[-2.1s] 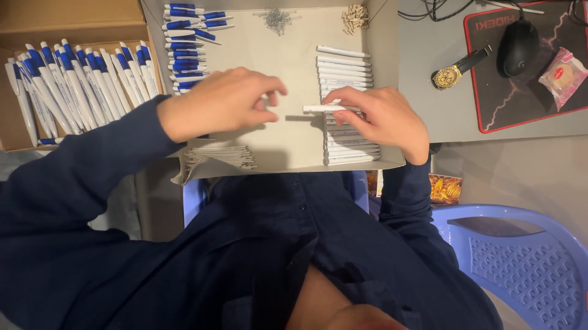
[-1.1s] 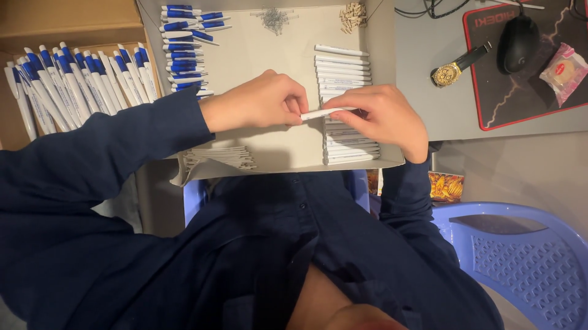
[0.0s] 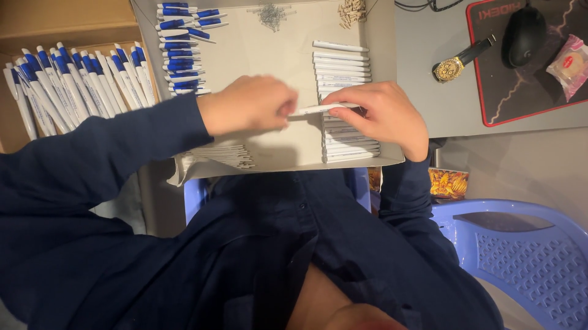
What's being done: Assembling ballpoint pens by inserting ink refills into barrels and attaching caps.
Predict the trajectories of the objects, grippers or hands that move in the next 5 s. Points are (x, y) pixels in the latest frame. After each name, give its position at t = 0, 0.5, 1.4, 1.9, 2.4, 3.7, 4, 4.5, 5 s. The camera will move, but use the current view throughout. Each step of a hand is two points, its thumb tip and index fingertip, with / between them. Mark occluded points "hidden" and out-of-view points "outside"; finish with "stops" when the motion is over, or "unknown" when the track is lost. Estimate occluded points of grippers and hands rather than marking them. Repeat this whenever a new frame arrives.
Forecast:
white pen barrel: (327, 107) (325, 108) (326, 109) (328, 102) (338, 91) hidden hidden hidden hidden
left hand: (282, 125)/(286, 116) (263, 163)/(264, 148) (256, 21)/(250, 24) unknown
right hand: (331, 109)/(323, 106) (331, 108)/(322, 105) (332, 110)/(324, 107) (340, 101)/(331, 102) (344, 89)/(343, 88) (344, 87)/(366, 92) (340, 86)/(367, 91) (329, 77)/(349, 92) (327, 83)/(341, 95)

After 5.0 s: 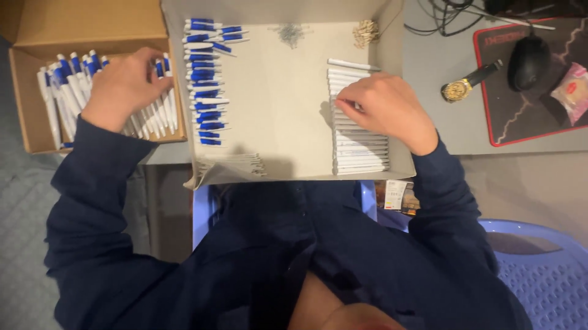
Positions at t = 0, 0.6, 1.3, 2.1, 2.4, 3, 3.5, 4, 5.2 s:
white pen barrel with blue print: hidden hidden hidden hidden hidden (136, 74) (273, 101) (314, 131) (317, 129)
blue pen cap with white clicker: hidden hidden hidden hidden hidden (104, 35) (226, 107) (273, 128) (278, 130)
left hand: (169, 78)/(162, 55) (166, 70)/(160, 58) (164, 72)/(163, 58) (171, 92)/(168, 62) (171, 87)/(162, 60) (120, 44)/(109, 27) (236, 112)/(226, 100) (283, 134)/(271, 125) (271, 136)/(280, 124)
right hand: (339, 98)/(352, 110) (348, 100)/(348, 107) (343, 124)/(347, 131) (343, 123)/(345, 129) (343, 123)/(345, 129) (343, 122)/(344, 128) (340, 130)/(335, 116) (338, 134)/(340, 133) (341, 126)/(355, 138)

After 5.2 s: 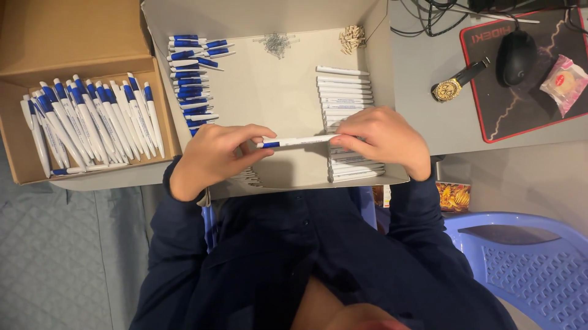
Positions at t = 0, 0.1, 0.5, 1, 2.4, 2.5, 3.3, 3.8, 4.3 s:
right hand: (333, 137)/(347, 147) (334, 136)/(348, 148) (334, 135)/(348, 149) (336, 136)/(347, 148) (335, 133)/(340, 143) (335, 134)/(337, 142) (336, 135)/(329, 138) (337, 130)/(338, 139) (336, 130)/(341, 140)

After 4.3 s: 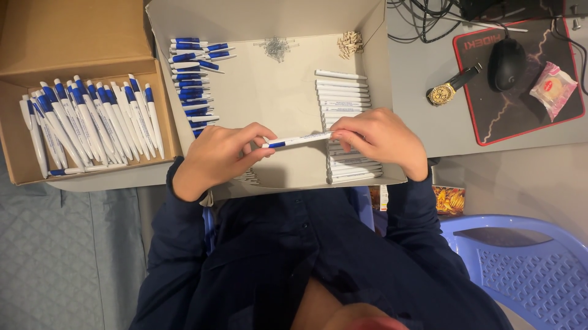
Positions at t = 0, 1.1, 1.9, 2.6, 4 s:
right hand: (335, 131)/(340, 141) (335, 137)/(333, 134) (335, 138)/(333, 133) (335, 130)/(339, 139) (335, 136)/(332, 129)

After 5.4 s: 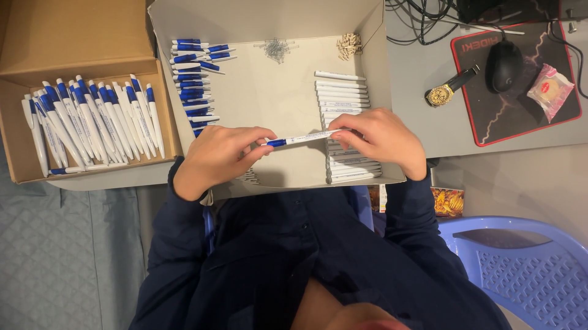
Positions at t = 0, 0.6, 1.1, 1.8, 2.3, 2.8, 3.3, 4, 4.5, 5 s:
blue pen cap with white clicker: (276, 143) (277, 144) (277, 143) (276, 140) (276, 141) (278, 142) (275, 137) (275, 141) (277, 141) (270, 131)
left hand: (265, 148)/(273, 140) (264, 145)/(271, 147) (265, 141)/(265, 151) (265, 149)/(272, 137) (266, 144)/(272, 143) (266, 141)/(267, 148) (266, 151)/(274, 135) (265, 147)/(274, 138) (265, 142)/(269, 145) (262, 132)/(265, 132)

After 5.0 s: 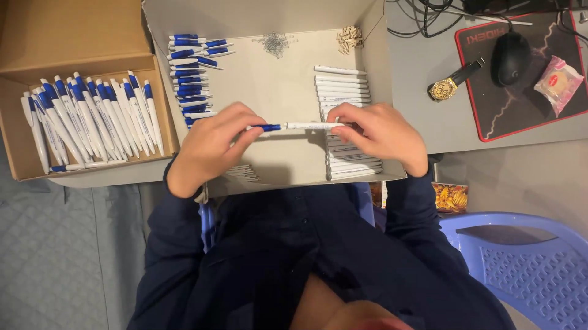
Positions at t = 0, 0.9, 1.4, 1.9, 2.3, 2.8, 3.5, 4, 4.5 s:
blue pen cap with white clicker: (267, 127) (241, 71) hidden hidden hidden hidden hidden hidden hidden
left hand: (259, 129)/(263, 129) (238, 74)/(237, 65) unknown

